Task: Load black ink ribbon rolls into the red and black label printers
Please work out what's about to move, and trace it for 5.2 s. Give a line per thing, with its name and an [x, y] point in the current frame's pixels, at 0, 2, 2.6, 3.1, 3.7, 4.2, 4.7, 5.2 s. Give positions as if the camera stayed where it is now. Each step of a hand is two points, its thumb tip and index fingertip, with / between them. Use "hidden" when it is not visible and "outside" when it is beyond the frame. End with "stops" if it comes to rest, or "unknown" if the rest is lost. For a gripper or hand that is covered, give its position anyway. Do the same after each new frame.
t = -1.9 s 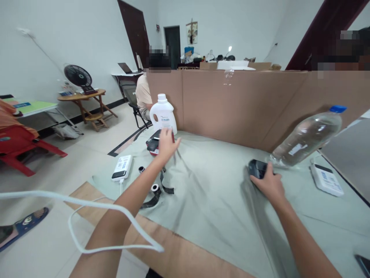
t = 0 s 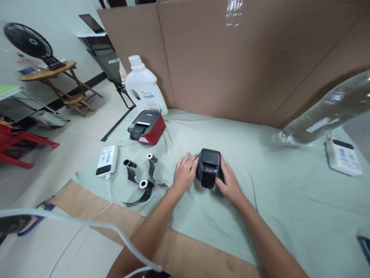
black label printer: [209, 168] [199, 163] [200, 167] [202, 166] [205, 169] [209, 166] [209, 165] [208, 170]
black ribbon roll: hidden [129, 141] [138, 156] stops
black ribbon roll: [151, 158] hidden hidden [148, 157] [224, 140] [210, 157] [209, 157] hidden
right hand: [214, 176]/[221, 155] [127, 148]/[125, 142] [134, 157]/[138, 153] [145, 157]/[150, 156] [220, 139]/[214, 140] [213, 155]/[211, 151] [214, 146]/[220, 141] [216, 160]/[213, 156]

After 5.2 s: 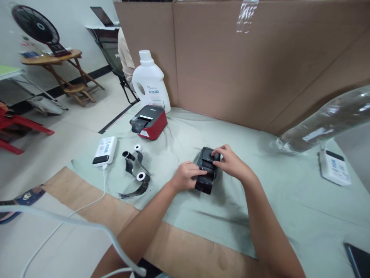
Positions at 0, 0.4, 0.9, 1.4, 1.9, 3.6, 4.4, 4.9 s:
black label printer: [208, 167] [208, 166] [207, 167] [205, 169] [206, 169] [260, 166] stops
right hand: [215, 159]/[213, 156] [212, 153]/[215, 148] [210, 157]/[212, 150] [200, 158]/[211, 149] [198, 163]/[212, 149] unknown

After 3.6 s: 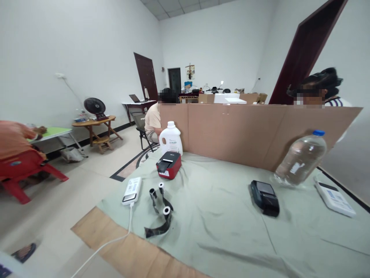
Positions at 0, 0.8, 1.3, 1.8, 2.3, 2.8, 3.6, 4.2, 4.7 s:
black label printer: [264, 198] [264, 198] [264, 198] [264, 198] [260, 195] [220, 192] [222, 196] stops

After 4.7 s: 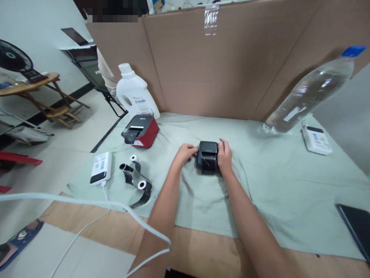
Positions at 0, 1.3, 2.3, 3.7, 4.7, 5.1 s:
black ribbon roll: [134, 161] [134, 161] [134, 161] [134, 160] [208, 144] [207, 146]
black ribbon roll: hidden [207, 152] [173, 152] [158, 166] stops
left hand: [197, 151]/[197, 153] [198, 140]/[198, 142] [175, 153]/[171, 149] [136, 160]/[133, 155] [213, 170]/[210, 154] [208, 170]/[211, 155]
right hand: [221, 143]/[218, 139] [222, 142]/[219, 139] [222, 142]/[219, 139] [222, 143]/[219, 139] [213, 145]/[210, 142] [212, 146]/[208, 144]

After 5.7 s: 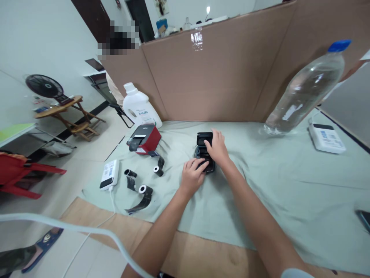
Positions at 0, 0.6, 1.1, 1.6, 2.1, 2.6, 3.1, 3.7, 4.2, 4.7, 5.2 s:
black label printer: [204, 155] [204, 160] [204, 159] [204, 161] [203, 160] [257, 147] [285, 150] [290, 154] stops
red label printer: [145, 139] [145, 139] [145, 139] [145, 139] [145, 139] [145, 139] [145, 139] [145, 139] [144, 138] [168, 126] [208, 153]
left hand: [203, 170]/[209, 163] [206, 178]/[210, 173] [210, 179]/[212, 173] [202, 171]/[206, 167] [197, 167]/[200, 169] [196, 164]/[196, 171] [196, 163]/[196, 170] [141, 143]/[145, 142] [131, 137]/[134, 137] [148, 129]/[150, 124] [192, 151]/[195, 148]
right hand: [207, 141]/[209, 131] [206, 153]/[206, 147] [205, 154]/[208, 145] [206, 155]/[208, 147] [196, 158]/[206, 147] [249, 147]/[261, 134] [274, 146]/[293, 138] [213, 145]/[213, 134] [139, 152]/[144, 131] [161, 150]/[186, 116] [200, 168]/[222, 142]

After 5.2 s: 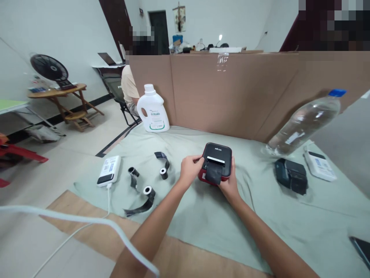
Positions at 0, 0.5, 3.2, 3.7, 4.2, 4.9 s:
black ribbon roll: [164, 173] [164, 173] [163, 172] [192, 148] [217, 161] [215, 171]
left hand: [202, 158]/[205, 156] [202, 160]/[201, 159] [196, 157]/[199, 159] [196, 156]/[199, 160] [197, 158]/[200, 160] [210, 176]/[212, 165]
right hand: [210, 176]/[231, 154] [209, 177]/[228, 154] [155, 169]/[163, 157] [191, 159]/[189, 152] [219, 159]/[214, 155] [228, 183]/[215, 169]

